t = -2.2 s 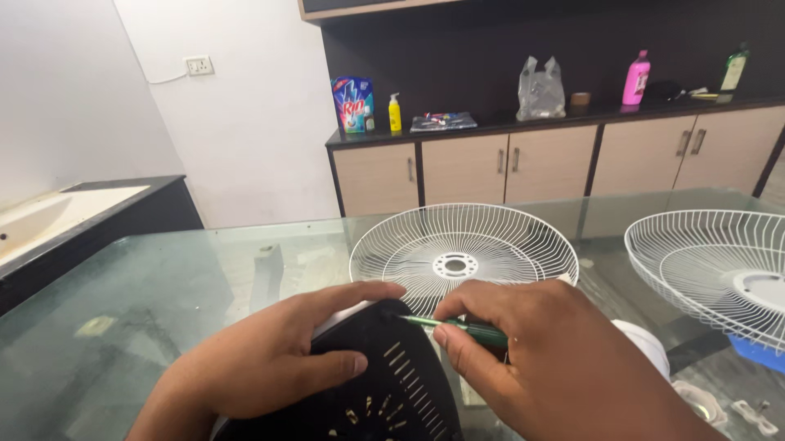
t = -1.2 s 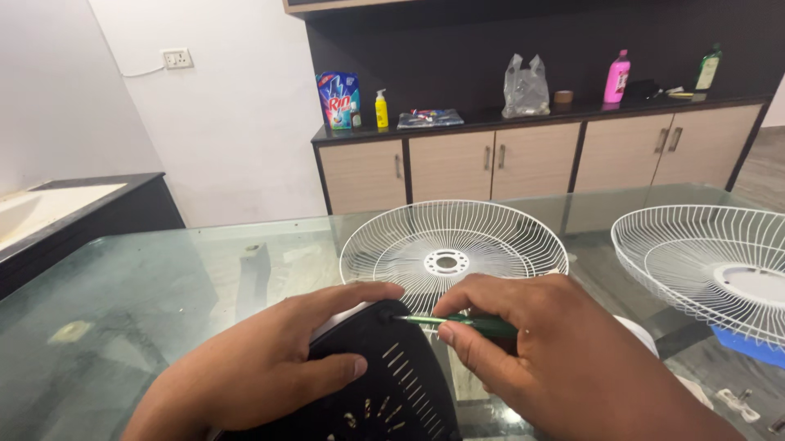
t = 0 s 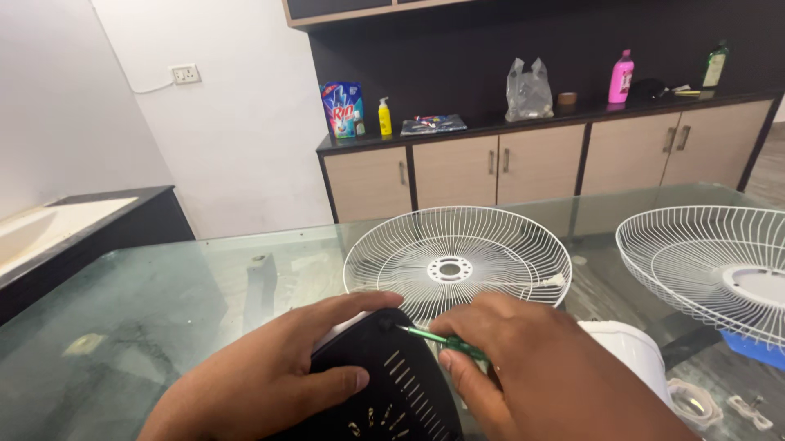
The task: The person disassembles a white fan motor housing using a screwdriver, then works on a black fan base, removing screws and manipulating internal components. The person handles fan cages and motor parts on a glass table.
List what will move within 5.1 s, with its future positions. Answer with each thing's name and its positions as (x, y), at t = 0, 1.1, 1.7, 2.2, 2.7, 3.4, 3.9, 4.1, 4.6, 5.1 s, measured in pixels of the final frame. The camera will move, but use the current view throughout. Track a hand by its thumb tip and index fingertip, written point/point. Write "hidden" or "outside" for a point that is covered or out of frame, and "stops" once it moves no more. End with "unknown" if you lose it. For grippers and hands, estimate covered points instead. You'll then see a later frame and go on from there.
green screwdriver: (456, 345) (445, 360) (433, 354) (430, 354) (420, 358) (434, 353) (434, 366) (453, 367) (431, 357) (438, 349)
black and white fan base: (374, 398) (354, 414) (352, 426) (342, 429) outside outside stops
small black rubber foot: (385, 323) (374, 319) (376, 329) (376, 331) (372, 342) (380, 328) (378, 339) stops
left hand: (350, 386)/(386, 306) (344, 386)/(374, 303) (347, 398)/(394, 303) (332, 400)/(382, 302) (333, 413)/(388, 307) (329, 396)/(373, 321) (341, 402)/(392, 322) (344, 401)/(389, 321) (340, 401)/(388, 322) (346, 403)/(396, 316)
right hand: (436, 364)/(435, 337) (428, 374)/(419, 345) (423, 360)/(422, 341) (414, 353)/(437, 349) (421, 356)/(433, 346) (413, 365)/(432, 326) (402, 364)/(418, 328) (426, 356)/(463, 371) (400, 367)/(426, 337) (431, 368)/(453, 340)

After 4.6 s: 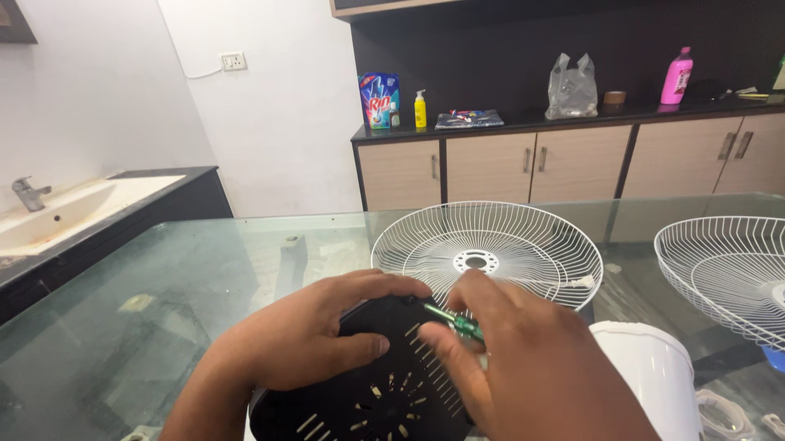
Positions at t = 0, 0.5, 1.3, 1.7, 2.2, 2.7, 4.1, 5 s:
green screwdriver: (461, 325) (467, 319) (459, 330) (459, 325) (475, 325) (467, 318) (470, 321) (430, 309)
right hand: (432, 330)/(457, 307) (460, 336)/(482, 312) (441, 338)/(438, 311) (436, 328)/(447, 305) (450, 322)/(464, 318) (447, 312)/(451, 294) (454, 325)/(464, 311) (434, 315)/(448, 322)

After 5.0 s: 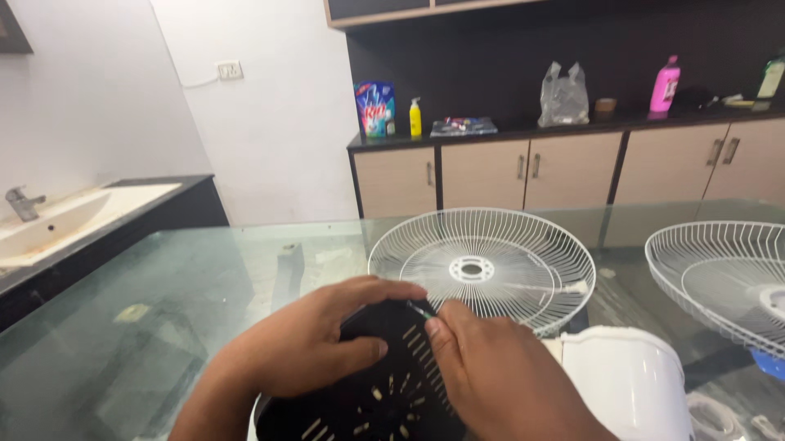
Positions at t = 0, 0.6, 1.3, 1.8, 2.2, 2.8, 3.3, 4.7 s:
green screwdriver: (427, 315) (423, 311) (427, 310) (467, 305) (463, 306) (478, 308) (469, 321) (486, 313)
black and white fan base: (380, 390) (384, 384) (391, 381) (401, 378) (401, 378) (404, 376) (406, 392) (406, 392)
small black rubber foot: (407, 305) (409, 302) hidden hidden hidden (419, 285) (418, 305) (438, 306)
left hand: (369, 358)/(412, 295) (384, 348)/(421, 289) (399, 310)/(417, 290) (409, 313)/(411, 298) (411, 304)/(417, 286) (417, 296)/(426, 271) (414, 311)/(425, 289) (422, 310)/(424, 265)
right hand: (431, 321)/(444, 327) (428, 320)/(433, 328) (430, 320)/(447, 331) (463, 306)/(480, 325) (451, 309)/(465, 314) (439, 312)/(437, 275) (420, 331)/(422, 290) (446, 330)/(456, 272)

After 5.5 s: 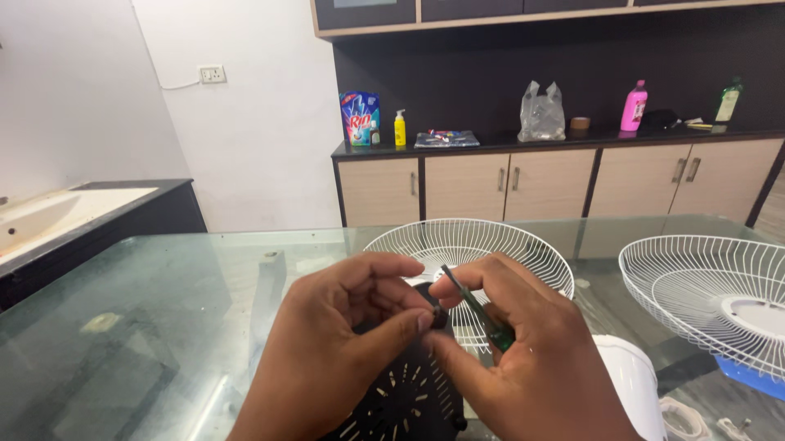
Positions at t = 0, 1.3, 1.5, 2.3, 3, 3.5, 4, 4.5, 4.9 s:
green screwdriver: (482, 315) (468, 321) (476, 318) (444, 307) (610, 369) outside outside outside (458, 409)
black and white fan base: (405, 390) (405, 390) (405, 390) (405, 390) (405, 390) (405, 390) (405, 390) (405, 390) (379, 368)
small black rubber foot: (438, 317) (417, 317) hidden hidden hidden outside outside stops
left hand: (425, 317)/(422, 272) (416, 313)/(413, 280) (414, 317)/(409, 282) (403, 316)/(412, 285) (389, 295)/(388, 269) (486, 404)/(479, 370) (384, 376)/(366, 342) (278, 338)/(250, 302) (313, 369)/(291, 321)
right hand: (431, 338)/(446, 293) (428, 340)/(445, 329) (434, 331)/(447, 327) (442, 332)/(461, 317) (592, 365)/(603, 351) outside outside outside/(637, 422) (447, 402)/(458, 378)

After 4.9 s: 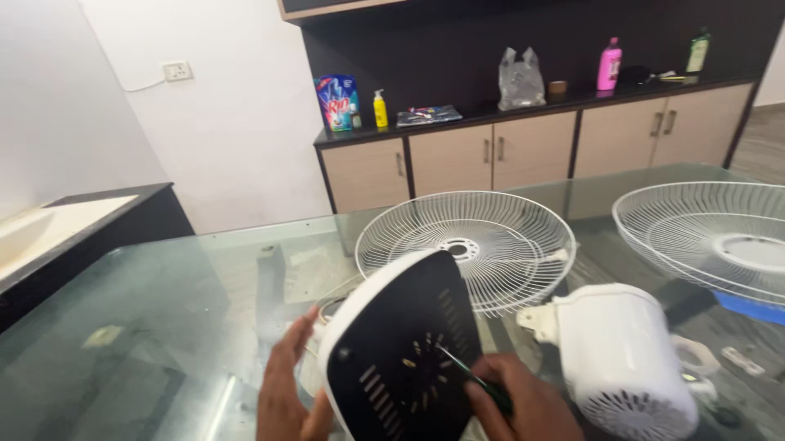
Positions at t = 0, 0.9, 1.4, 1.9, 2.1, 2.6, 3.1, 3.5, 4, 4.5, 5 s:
green screwdriver: (478, 381) (481, 408) (466, 407) (458, 411) (452, 420) (440, 422) (500, 406) (461, 399) (463, 392) (456, 401) (450, 409)
black and white fan base: (402, 353) (387, 358) (388, 355) (377, 339) (380, 342) (380, 343) (396, 350) (397, 346) (393, 345) (393, 349) (409, 354)
left hand: (329, 360)/(299, 315) (311, 373)/(312, 330) (317, 398)/(333, 330) (337, 390)/(359, 377) (346, 398)/(361, 391) (362, 396)/(369, 395) (386, 418)/(391, 388) (384, 412)/(385, 370) (381, 414)/(379, 359) (340, 411)/(333, 328) (298, 248)/(367, 247)
right hand: (466, 376)/(474, 350) (482, 421)/(479, 390) (455, 424)/(447, 391) (450, 409)/(449, 399) (445, 431)/(445, 410) (423, 435)/(423, 402) (463, 409)/(466, 370) (443, 400)/(440, 376) (448, 398)/(449, 375) (449, 408)/(444, 388) (451, 419)/(442, 395)

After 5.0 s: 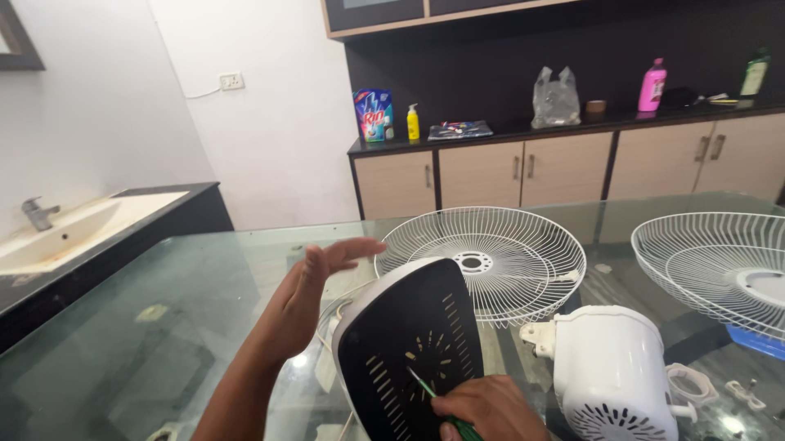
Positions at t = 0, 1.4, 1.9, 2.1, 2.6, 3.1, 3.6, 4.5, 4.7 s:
green screwdriver: (446, 412) (395, 376) (399, 369) (397, 368) (397, 373) (397, 374) (376, 368) stops
black and white fan base: (411, 355) (395, 349) (399, 344) (397, 346) (396, 344) (397, 347) (399, 340) stops
left hand: (309, 247)/(374, 251) (368, 318)/(391, 265) (365, 315)/(398, 266) stops
right hand: (446, 421)/(439, 398) (403, 383)/(413, 378) (391, 386)/(403, 364) (394, 387)/(406, 365) (392, 385)/(403, 363) (390, 387)/(402, 365) (388, 385)/(395, 382) (387, 404)/(391, 364) (392, 405)/(387, 360)

